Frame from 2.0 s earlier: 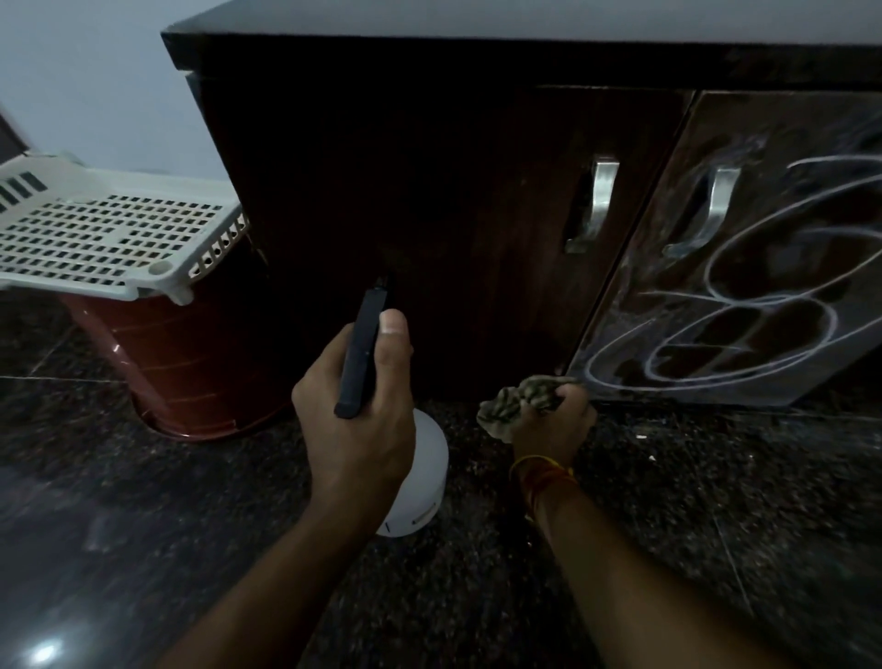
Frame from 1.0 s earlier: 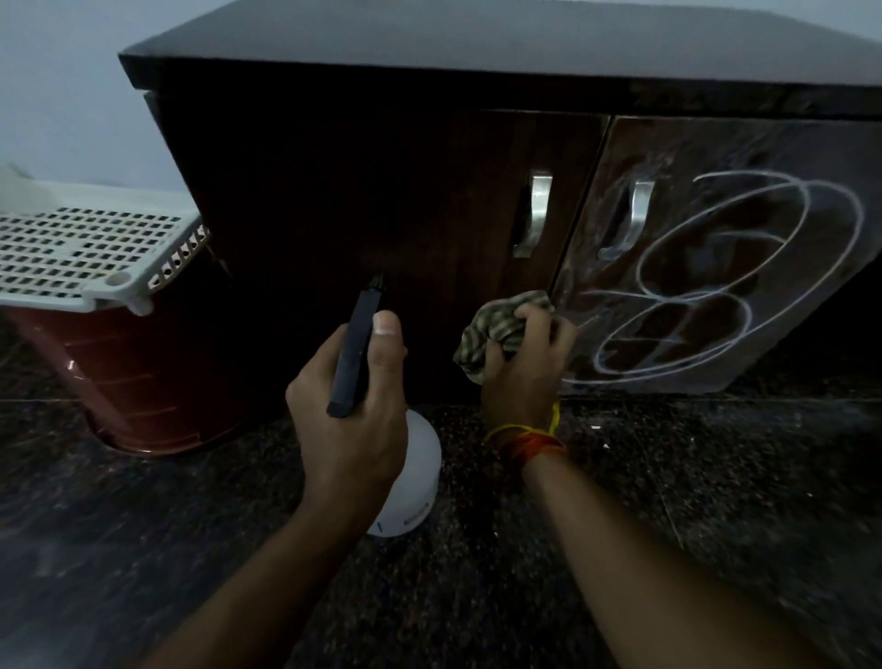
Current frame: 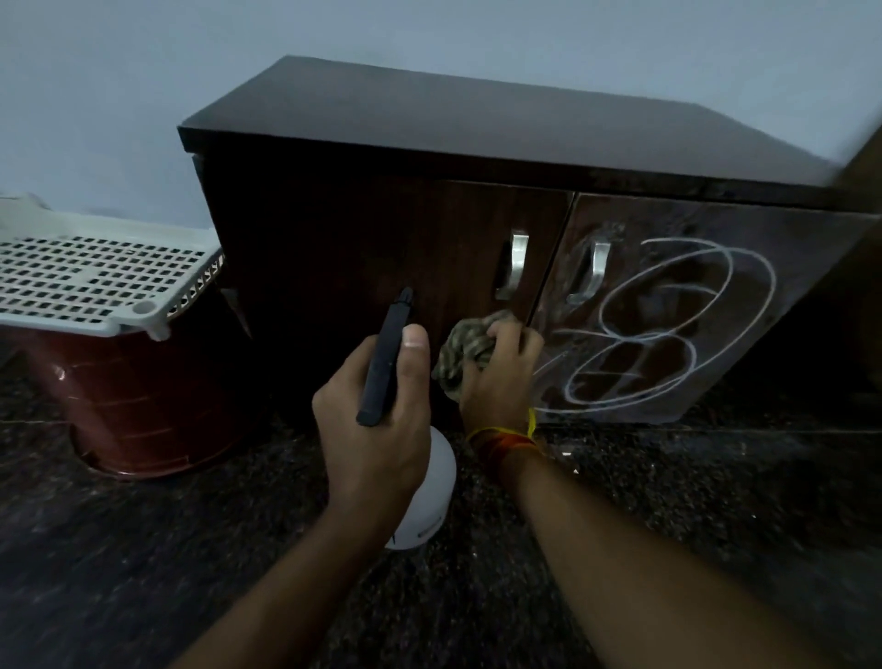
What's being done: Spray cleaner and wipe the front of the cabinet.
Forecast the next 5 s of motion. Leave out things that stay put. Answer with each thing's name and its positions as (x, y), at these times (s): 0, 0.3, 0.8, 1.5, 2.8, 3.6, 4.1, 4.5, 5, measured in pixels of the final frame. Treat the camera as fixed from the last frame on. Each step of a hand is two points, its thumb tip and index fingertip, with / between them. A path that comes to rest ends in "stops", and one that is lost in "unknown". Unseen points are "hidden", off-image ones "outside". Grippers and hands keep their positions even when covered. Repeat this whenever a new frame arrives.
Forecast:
white spray bottle with black nozzle: (433, 480) (443, 484) (560, 501) (647, 496) (649, 583) (514, 627) (618, 601) (700, 563) (759, 498)
green checked cloth: (469, 350) (474, 357) (607, 327) (760, 317) (790, 361) (760, 365) (818, 370) (839, 348) (825, 258)
left hand: (417, 332)/(426, 369) (426, 334)/(431, 375) (563, 336)/(562, 376) (669, 323)/(630, 385) (690, 430)/(667, 485) (572, 476)/(544, 523) (696, 480)/(660, 528) (759, 432)/(724, 475) (764, 364)/(749, 408)
right hand: (475, 357)/(485, 335) (486, 375)/(486, 345) (609, 349)/(623, 310) (763, 336)/(792, 294) (790, 383)/(816, 345) (761, 381)/(788, 344) (815, 389)/(848, 354) (839, 371)/(874, 339) (825, 275)/(863, 240)

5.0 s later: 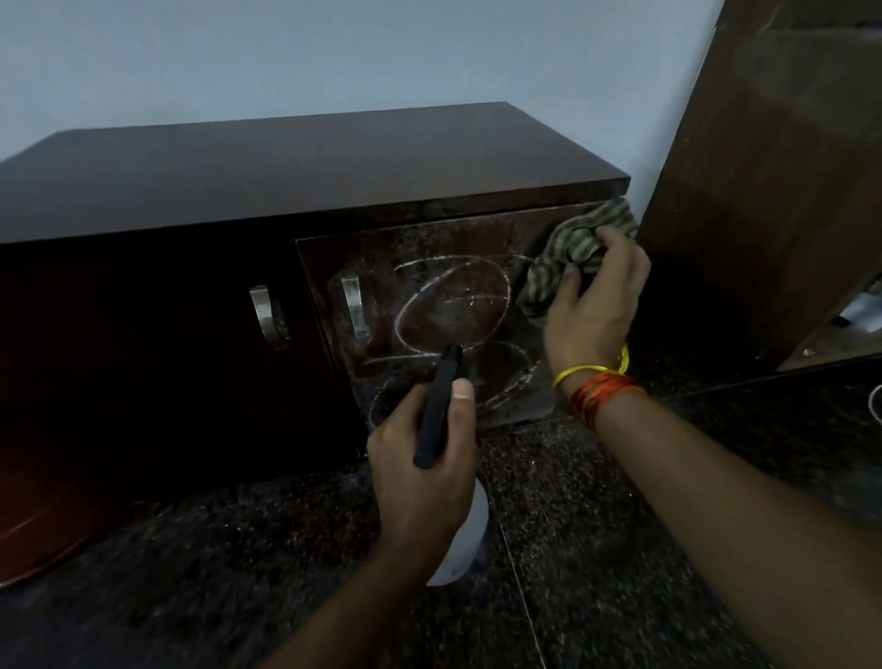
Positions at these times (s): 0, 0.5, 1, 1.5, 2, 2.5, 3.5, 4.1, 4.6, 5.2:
white spray bottle with black nozzle: (464, 527) (414, 505) (382, 505) (333, 525) (283, 539) (304, 536) (385, 504) (397, 495) (373, 503) (335, 513)
green checked cloth: (573, 251) (516, 221) (452, 225) (386, 228) (344, 227) (367, 224) (594, 189) (582, 262) (499, 260) (422, 315)
left hand: (468, 386)/(471, 429) (407, 383)/(413, 399) (363, 378)/(378, 408) (320, 394)/(342, 415) (276, 411)/(306, 418) (288, 409)/(310, 426) (362, 388)/(383, 412) (367, 382)/(386, 411) (344, 394)/(366, 420) (317, 396)/(337, 416)
right hand: (576, 267)/(600, 228) (494, 262)/(517, 201) (425, 270)/(426, 201) (372, 269)/(347, 199) (345, 263)/(293, 208) (369, 265)/(323, 211) (566, 237)/(594, 170) (552, 289)/(590, 244) (469, 300)/(484, 241) (411, 355)/(381, 311)

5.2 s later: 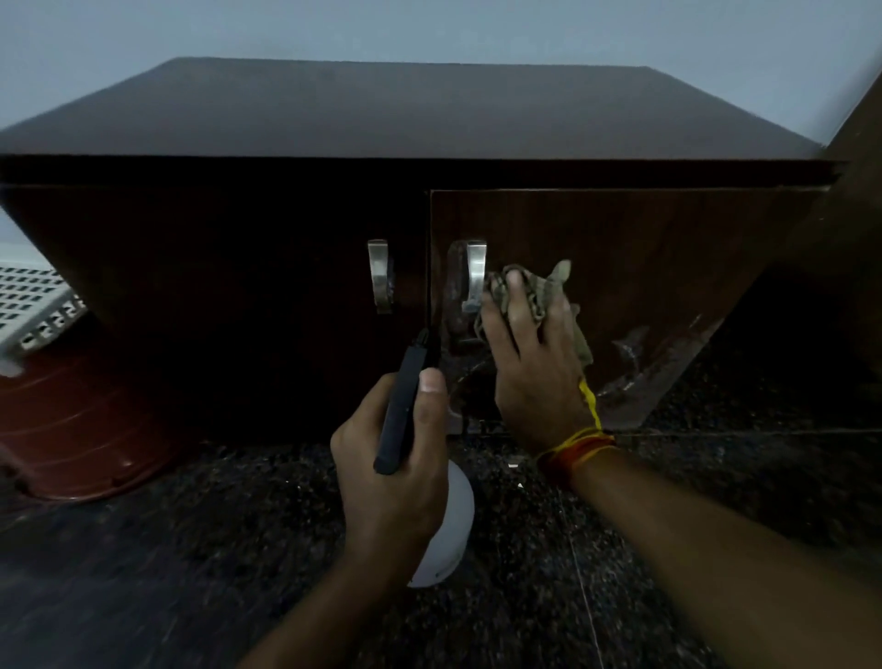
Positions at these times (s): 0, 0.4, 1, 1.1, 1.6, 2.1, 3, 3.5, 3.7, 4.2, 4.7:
white spray bottle with black nozzle: (451, 516) (396, 536) (340, 540) (344, 532) (360, 526) (347, 524) (343, 520) (354, 529) (353, 517) (342, 526) (355, 518)
green checked cloth: (535, 301) (526, 302) (483, 274) (483, 249) (459, 257) (447, 279) (485, 365) (478, 310) (480, 341) (468, 341) (467, 370)
left hand: (443, 377)/(455, 402) (403, 379)/(421, 404) (340, 379)/(366, 402) (336, 370)/(361, 399) (345, 360)/(377, 392) (328, 361)/(360, 390) (315, 366)/(347, 400) (340, 383)/(367, 415) (328, 374)/(355, 407) (322, 386)/(345, 416) (339, 387)/(360, 411)
right hand: (512, 343)/(491, 289) (515, 352)/(496, 290) (471, 284)/(504, 233) (448, 286)/(462, 235) (454, 298)/(447, 248) (450, 307)/(446, 280) (483, 393)/(478, 341) (450, 317)/(508, 272) (449, 369)/(496, 322) (460, 356)/(478, 340) (460, 387)/(471, 366)

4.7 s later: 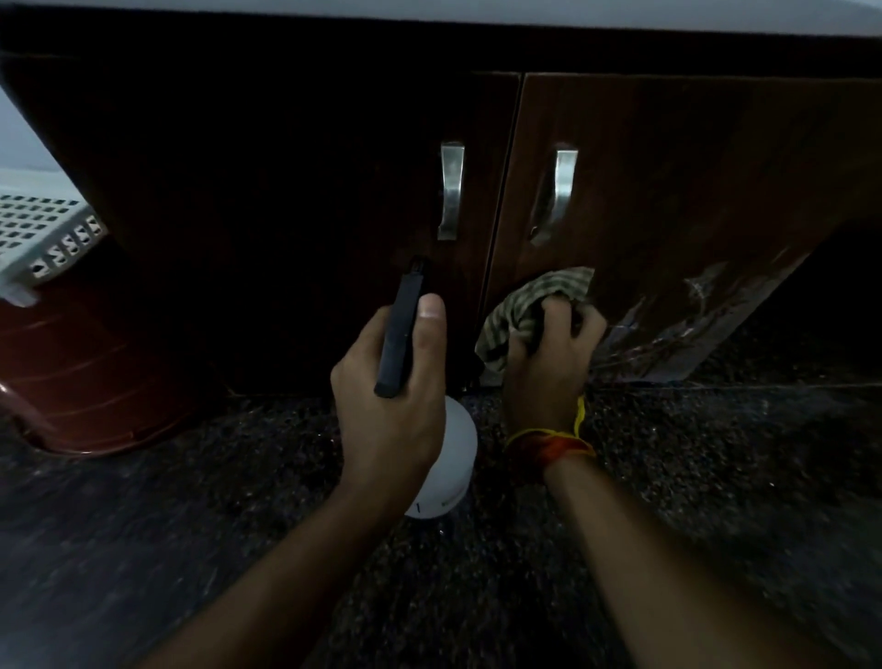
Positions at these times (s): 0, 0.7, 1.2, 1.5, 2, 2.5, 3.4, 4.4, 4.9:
white spray bottle with black nozzle: (452, 452) (431, 439) (456, 439) (450, 438) (451, 446) (467, 444) (521, 448) hidden hidden
green checked cloth: (529, 310) (507, 375) (519, 363) (527, 355) (541, 341) (598, 342) (648, 310) (708, 314) (751, 278)
left hand: (435, 303)/(443, 339) (413, 329)/(418, 342) (438, 325)/(438, 342) (433, 325)/(434, 340) (436, 331)/(434, 348) (451, 325)/(450, 347) (507, 328)/(505, 346) unknown
right hand: (521, 329)/(536, 305) (500, 381)/(536, 362) unknown

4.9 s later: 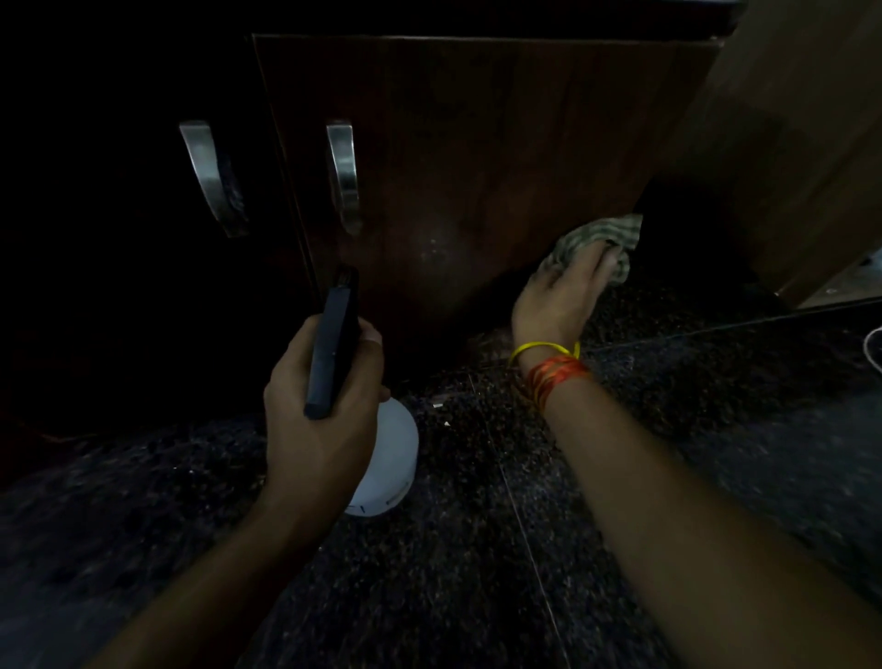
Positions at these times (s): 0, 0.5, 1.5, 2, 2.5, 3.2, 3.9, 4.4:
white spray bottle with black nozzle: hidden (386, 451) (374, 450) (357, 457) (335, 466) (345, 470) (314, 485) (244, 505)
green checked cloth: (576, 246) (610, 200) (539, 343) (497, 356) (496, 350) (464, 361) (456, 269) (378, 154)

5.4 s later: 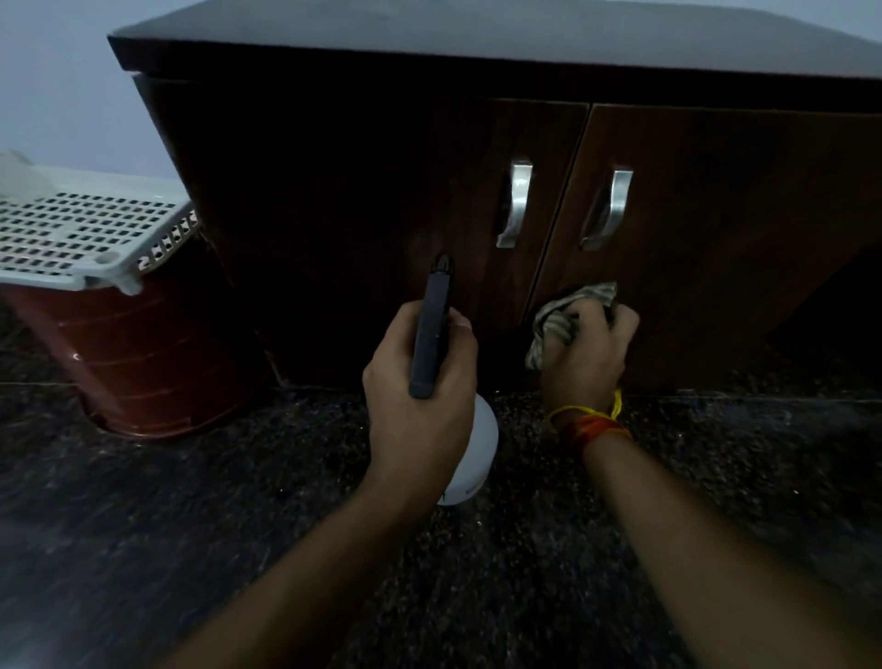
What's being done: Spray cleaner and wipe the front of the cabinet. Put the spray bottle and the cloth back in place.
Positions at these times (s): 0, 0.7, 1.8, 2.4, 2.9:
white spray bottle with black nozzle: (477, 444) (472, 434) hidden outside outside
green checked cloth: (562, 317) (554, 333) outside outside (61, 157)
left hand: (457, 316)/(462, 330) (468, 306)/(476, 319) unknown
right hand: (561, 332)/(568, 313) (555, 335)/(556, 329) outside outside (62, 134)/(92, 147)

